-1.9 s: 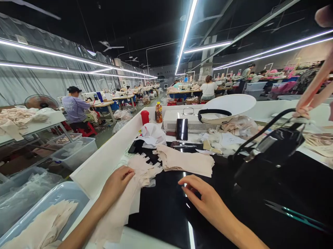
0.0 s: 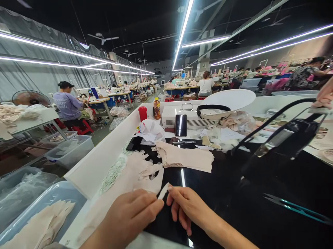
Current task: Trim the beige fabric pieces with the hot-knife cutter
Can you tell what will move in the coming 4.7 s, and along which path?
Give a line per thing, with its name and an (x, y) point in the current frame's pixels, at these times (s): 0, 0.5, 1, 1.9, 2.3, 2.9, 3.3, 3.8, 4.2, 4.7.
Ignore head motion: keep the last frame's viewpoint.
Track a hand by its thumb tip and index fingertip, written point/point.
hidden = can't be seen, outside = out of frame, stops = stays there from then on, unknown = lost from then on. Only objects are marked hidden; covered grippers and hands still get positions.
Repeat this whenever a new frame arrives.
beige fabric piece: (160, 197) (201, 222) (222, 223) (213, 231) (210, 233) (214, 233) (214, 237) (200, 234) (202, 235) (224, 244)
left hand: (156, 212)/(165, 206) outside (223, 226)/(223, 220) outside outside (225, 236)/(218, 245) (231, 246)/outside (205, 197)/(198, 224) (203, 193)/(182, 210) outside
right hand: (164, 183)/(168, 204) (212, 197)/(209, 211) (230, 198)/(219, 203) (214, 202)/(214, 227) (207, 210)/(200, 216) (213, 191)/(209, 214) (217, 188)/(205, 191) (223, 220)/(206, 226) outside (233, 213)/(225, 219)

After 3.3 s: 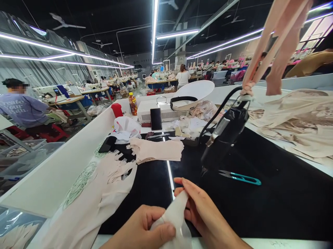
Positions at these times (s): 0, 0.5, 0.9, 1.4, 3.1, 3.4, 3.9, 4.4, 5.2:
beige fabric piece: (174, 223) (161, 224) (162, 224) (182, 226) (148, 199) stops
black hot-knife cutter: (224, 136) (224, 136) (224, 136) (224, 136) (224, 136) (246, 147) (248, 170) (240, 181) (239, 176)
left hand: (181, 229)/(176, 245) (164, 189)/(162, 215) (163, 185)/(149, 205) (182, 232)/(179, 247) (178, 210)/(183, 204) (185, 208)/(190, 209) (188, 221)/(193, 214) (187, 223)/(194, 214) (185, 221)/(191, 212)
right hand: (179, 177)/(173, 181) (179, 206)/(170, 214) (178, 244)/outside (188, 197)/(186, 203) unknown

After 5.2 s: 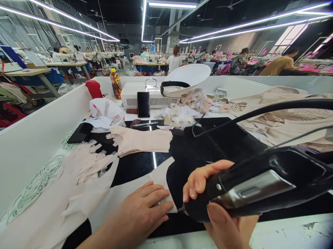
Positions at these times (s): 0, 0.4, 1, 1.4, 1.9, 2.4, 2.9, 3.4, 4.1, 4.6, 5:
beige fabric piece: (131, 196) (131, 196) (132, 196) (132, 196) (132, 196) (131, 196) (136, 194) (132, 206) stops
black hot-knife cutter: hidden hidden hidden hidden hidden hidden (269, 158) (253, 150) (254, 145) (246, 145) (248, 144)
left hand: (169, 216)/(176, 205) (169, 216)/(172, 206) (169, 214)/(173, 207) (169, 215)/(175, 207) (168, 213)/(174, 206) (167, 213)/(173, 205) (170, 219)/(172, 209) (170, 227)/(175, 218) (178, 203)/(180, 187) stops
right hand: (210, 198)/(211, 170) (209, 197)/(214, 167) (213, 190)/(215, 162) (213, 190)/(217, 162) (211, 189)/(214, 163) (209, 186)/(215, 161) (206, 158)/(221, 149) (201, 151)/(216, 143) (202, 151)/(216, 145) (201, 151)/(210, 145) (203, 150)/(215, 137)

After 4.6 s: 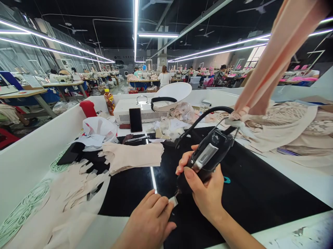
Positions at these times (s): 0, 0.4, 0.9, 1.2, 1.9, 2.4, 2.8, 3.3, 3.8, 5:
black hot-knife cutter: (207, 158) (208, 158) (206, 159) (210, 164) (207, 160) (207, 161) (205, 161) (195, 162) (201, 162) (212, 170)
left hand: (175, 223)/(175, 204) (174, 223)/(173, 203) (174, 223)/(173, 203) (174, 223)/(174, 203) (174, 221)/(175, 206) (165, 223)/(168, 214) (166, 225)/(169, 214) stops
right hand: (183, 165)/(191, 158) (185, 164)/(194, 150) (183, 163)/(193, 151) (189, 171)/(197, 155) (182, 165)/(192, 156) (182, 167)/(193, 159) (181, 166)/(191, 153) (174, 168)/(184, 155) (179, 165)/(188, 153) (188, 174)/(195, 159)

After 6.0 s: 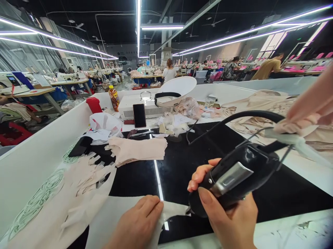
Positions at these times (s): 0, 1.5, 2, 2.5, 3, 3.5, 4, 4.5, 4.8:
beige fabric piece: (125, 212) (130, 219) (129, 219) (128, 219) (127, 221) (130, 222) stops
black hot-knife cutter: (233, 178) (225, 176) (226, 177) (226, 177) (226, 178) (227, 177) (229, 179) (213, 173) (210, 175)
left hand: (147, 212)/(163, 204) outside/(173, 214) (170, 248)/(165, 220) (176, 247)/(172, 212) outside/(169, 218) (168, 239)/(169, 218) (173, 242)/(171, 218) (171, 244)/(174, 222) (166, 239)/(175, 222)
right hand: (195, 182)/(210, 167) (191, 184)/(203, 166) (188, 185)/(204, 167) (187, 183)/(203, 166) (188, 185)/(204, 168) (188, 185)/(203, 166) (191, 187)/(206, 169) (183, 180)/(194, 165) (179, 179)/(190, 171)

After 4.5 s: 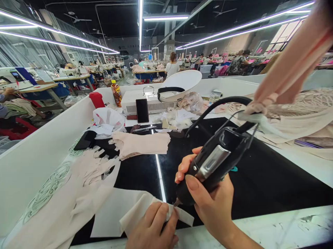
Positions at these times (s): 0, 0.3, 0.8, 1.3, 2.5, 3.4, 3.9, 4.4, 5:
beige fabric piece: (133, 211) (134, 211) (133, 211) (131, 209) (132, 209) (131, 211) (132, 202) (131, 203) (131, 205)
black hot-knife cutter: (213, 163) (210, 165) (201, 161) (208, 170) (200, 165) (207, 159) (217, 162) (217, 171) (216, 171)
left hand: (172, 229)/(174, 210) (167, 225)/(175, 210) (166, 225)/(175, 210) (165, 226)/(164, 207) (169, 233)/(169, 212) (166, 234)/(168, 214) (144, 203)/(153, 197) (154, 193)/(152, 188) (161, 209)/(163, 202)
right hand: (184, 169)/(195, 156) (180, 169)/(191, 162) (176, 168)/(186, 156) (175, 178)/(188, 163) (172, 171)/(183, 159) (175, 168)/(186, 151) (190, 170)/(196, 154) (190, 181)/(195, 161) (189, 180)/(194, 163)

